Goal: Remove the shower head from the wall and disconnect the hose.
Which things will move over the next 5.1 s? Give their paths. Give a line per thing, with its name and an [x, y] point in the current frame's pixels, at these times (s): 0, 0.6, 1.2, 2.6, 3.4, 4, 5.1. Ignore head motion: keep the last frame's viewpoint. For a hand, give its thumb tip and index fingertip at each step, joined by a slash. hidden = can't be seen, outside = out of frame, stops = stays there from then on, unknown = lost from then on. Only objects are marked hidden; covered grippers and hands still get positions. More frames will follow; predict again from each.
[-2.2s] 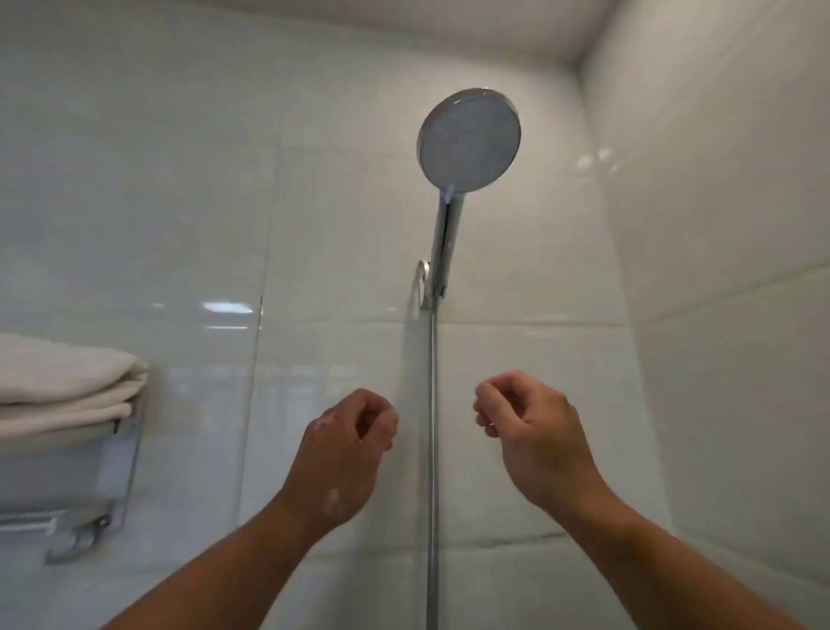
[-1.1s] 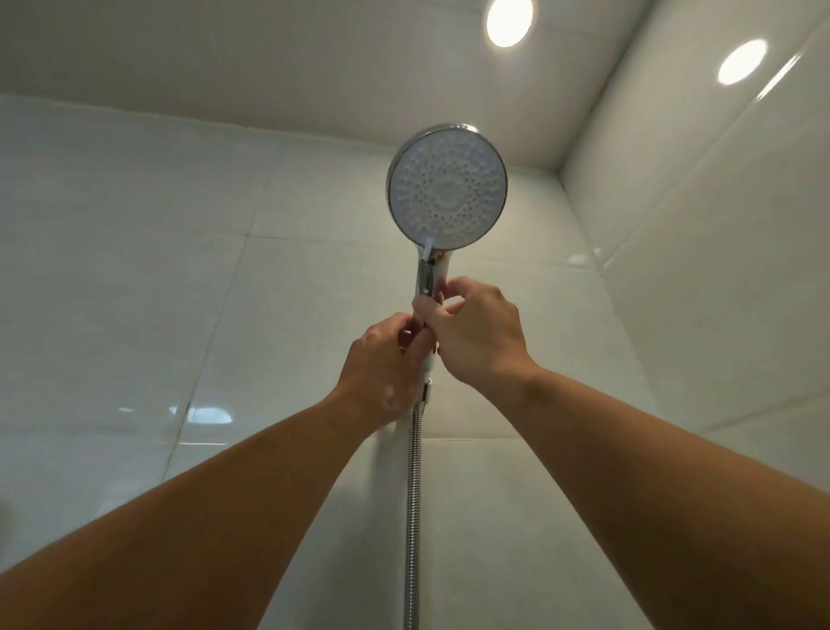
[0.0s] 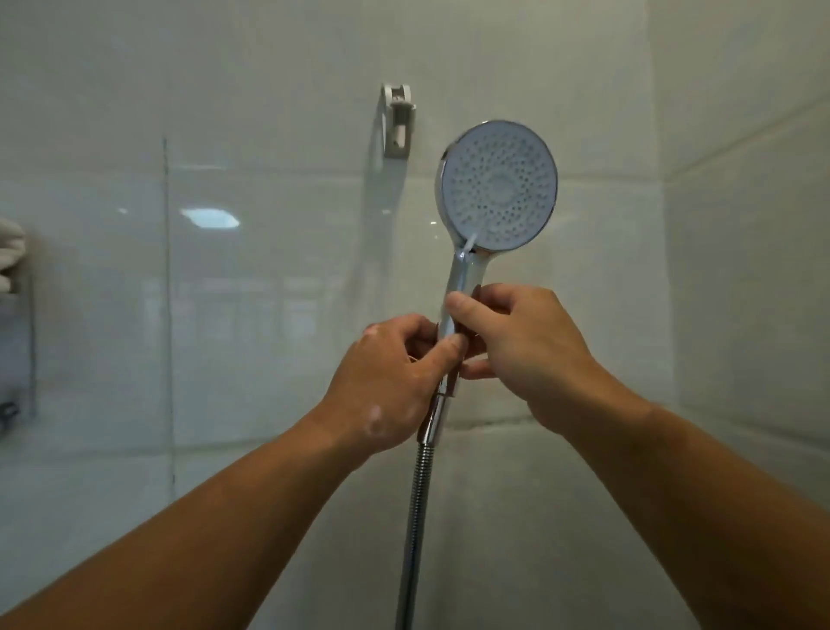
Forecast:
chrome handheld shower head: [489, 208] outside outside outside outside outside outside
flexible metal shower hose: [416, 526] outside outside outside outside outside outside
left hand: [465, 327]/[457, 348] outside outside outside outside outside outside
right hand: [450, 292]/[445, 314] outside outside outside outside outside outside

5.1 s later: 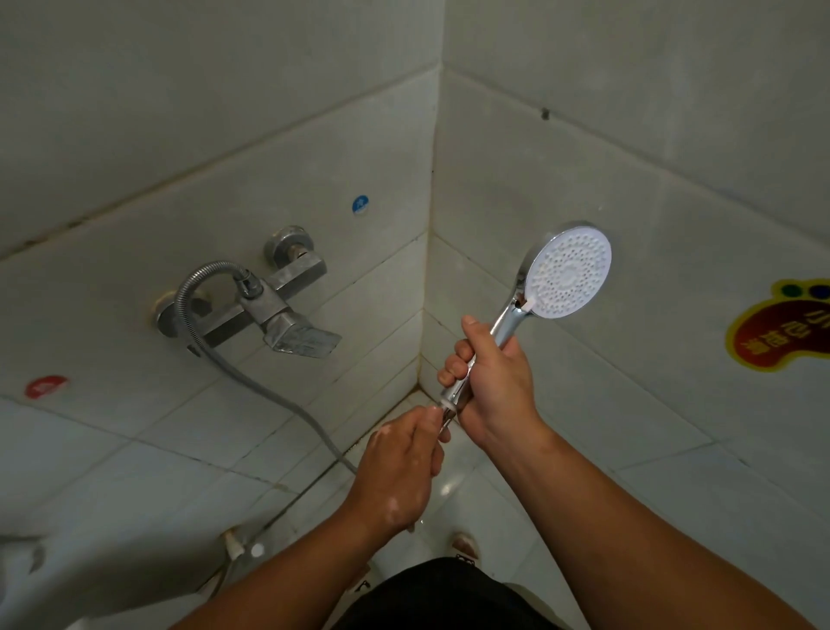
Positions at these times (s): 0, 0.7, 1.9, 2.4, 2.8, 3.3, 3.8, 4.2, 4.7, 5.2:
chrome handheld shower head: [554, 283] [555, 287] [561, 286] [565, 289] [570, 281] [572, 280] [572, 281] [571, 284] [581, 282] [531, 309]
left hand: [431, 403]/[444, 445] [450, 411]/[433, 414] [448, 412]/[440, 419] [460, 416]/[441, 413] [436, 402]/[446, 439] [441, 402]/[447, 434] [443, 403]/[446, 425] [449, 406]/[435, 410] [444, 400]/[450, 415] [405, 433]/[406, 434]
right hand: [461, 318]/[473, 333] [461, 315]/[471, 327] [467, 312]/[478, 331] [471, 313]/[483, 332] [474, 311]/[483, 327] [475, 309]/[485, 327] [474, 308]/[485, 324] [474, 307]/[484, 325] [480, 307]/[492, 325] [462, 351]/[474, 362]

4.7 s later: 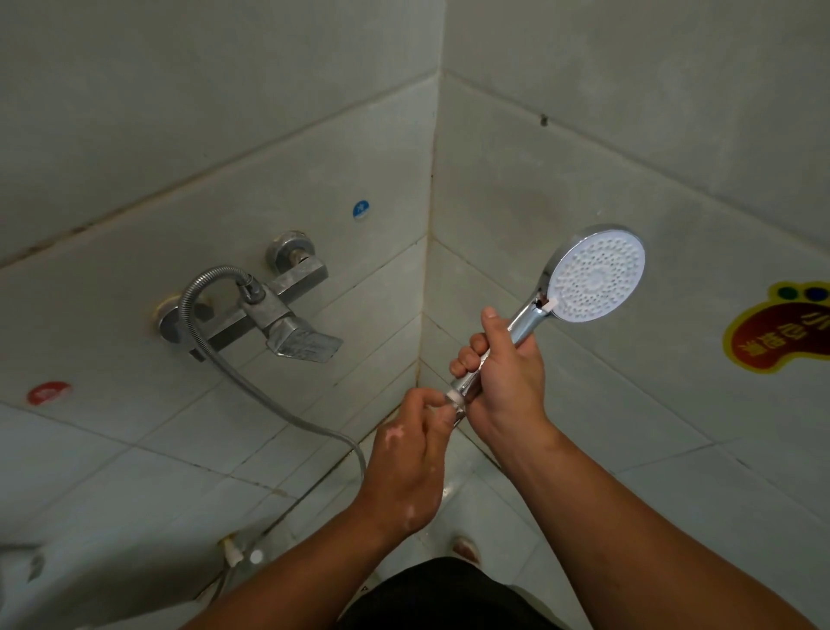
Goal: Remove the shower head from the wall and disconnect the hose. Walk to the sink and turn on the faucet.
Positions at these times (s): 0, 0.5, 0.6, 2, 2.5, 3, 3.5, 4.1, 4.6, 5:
chrome handheld shower head: [581, 286] [532, 312] [509, 333] [446, 431] [435, 439] outside outside hidden hidden hidden
flexible metal shower hose: [293, 420] [280, 402] [277, 403] [338, 464] [289, 408] [289, 408] [289, 408] hidden hidden hidden
left hand: [447, 403]/[453, 418] [407, 437]/[407, 437] [410, 448]/[412, 446] [413, 493]/[411, 491] [395, 545]/[397, 549] outside unknown
right hand: [481, 310]/[493, 329] [463, 354]/[475, 365] [453, 371]/[464, 381] [430, 460]/[440, 467] [431, 500]/[444, 502] outside outside unknown

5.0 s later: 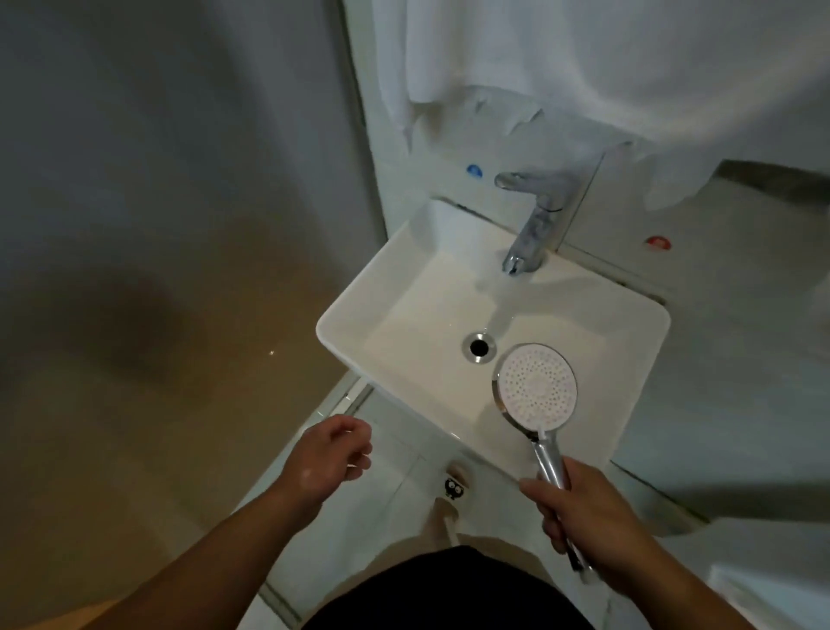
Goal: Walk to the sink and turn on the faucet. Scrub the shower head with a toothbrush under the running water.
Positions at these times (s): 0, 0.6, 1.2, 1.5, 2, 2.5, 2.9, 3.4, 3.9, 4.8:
chrome handheld shower head: [537, 401] [489, 332] [471, 325] [464, 336] [467, 340] [467, 341] [462, 341] [463, 341] [447, 336] [443, 328]
chrome faucet lever: [534, 184] [534, 184] [534, 184] [533, 193] [529, 200] [530, 195] [532, 193] [534, 192] [550, 192] [550, 192]
white toothbrush with dark bristles: [542, 404] [542, 404] [542, 404] [542, 404] [542, 404] [542, 404] [542, 404] [542, 404] [541, 390] [482, 354]
left hand: [365, 434]/[369, 441] [497, 363]/[500, 378] [448, 348]/[450, 353] [438, 351]/[439, 361] [439, 354]/[439, 367] [438, 355]/[437, 367] [435, 356]/[435, 367] [436, 355]/[434, 367] [420, 346]/[411, 360] [416, 342]/[412, 351]
right hand: [521, 486]/[542, 494] [478, 373]/[479, 385] [519, 275]/[528, 267] [494, 198]/[530, 171] [499, 186]/[530, 178] [505, 176]/[534, 173] [506, 175]/[535, 171] [507, 176]/[539, 170] [543, 405]/[544, 406] [489, 365]/[489, 347]

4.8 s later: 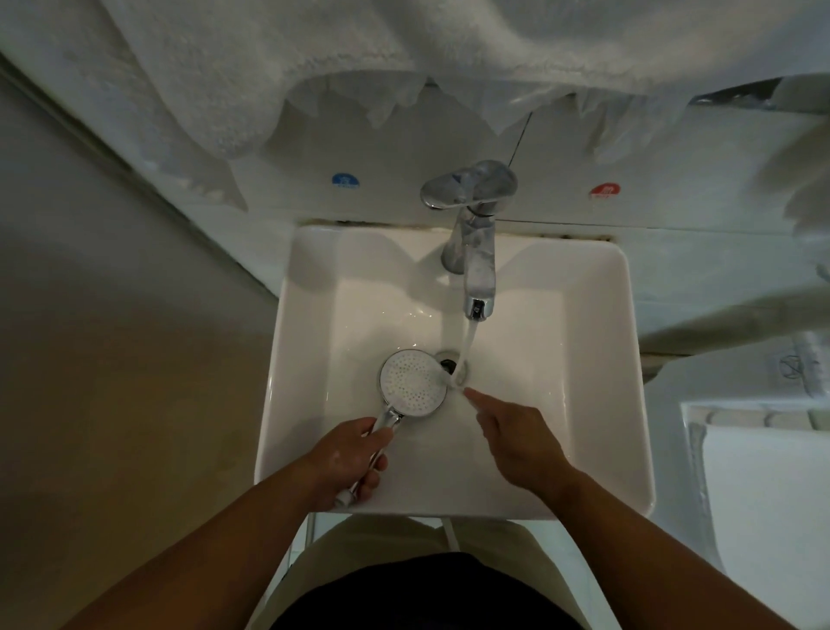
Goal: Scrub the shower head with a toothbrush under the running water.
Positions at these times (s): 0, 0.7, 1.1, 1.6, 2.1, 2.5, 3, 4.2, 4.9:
white toothbrush with dark bristles: [464, 392] [455, 389] [454, 402] [459, 393] [451, 411] [447, 418] [455, 386] [443, 383] [440, 382]
right hand: [483, 406]/[467, 380] [465, 400]/[454, 379] [465, 412]/[453, 392] [472, 403]/[460, 385] [462, 421]/[451, 401] [461, 428]/[450, 407] [464, 396]/[455, 379] [450, 397]/[446, 373] [448, 395]/[442, 373]

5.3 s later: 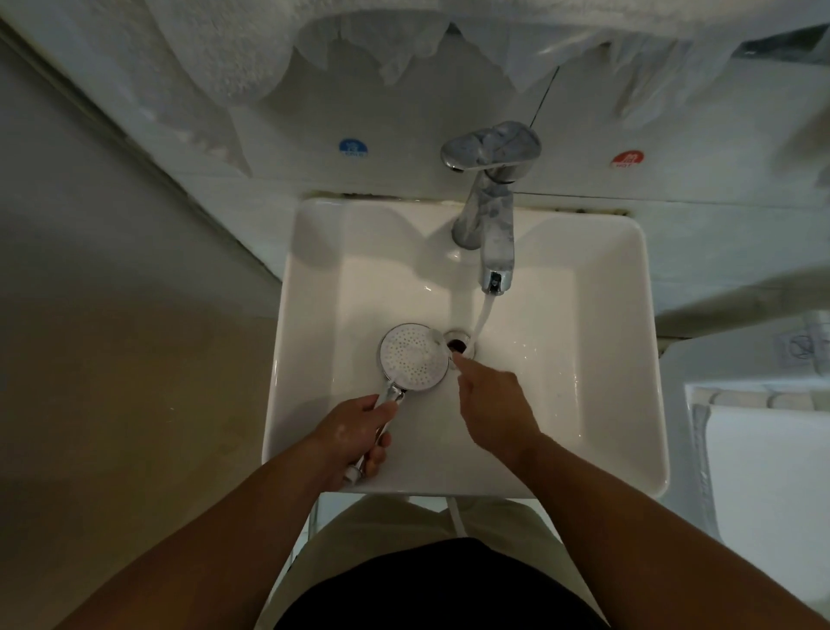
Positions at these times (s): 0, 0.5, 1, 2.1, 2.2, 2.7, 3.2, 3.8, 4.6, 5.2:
white toothbrush with dark bristles: [455, 357] [443, 347] [437, 363] [432, 347] [420, 357] [441, 342] [415, 364] [414, 367] [428, 347] [421, 357]
right hand: [462, 370]/[455, 348] [448, 363]/[444, 341] [445, 378]/[438, 356] [437, 364]/[432, 343] [428, 373]/[421, 351] [451, 355]/[444, 335] [426, 380]/[417, 359] [425, 381]/[416, 362] [440, 361]/[431, 342] [434, 371]/[423, 352]

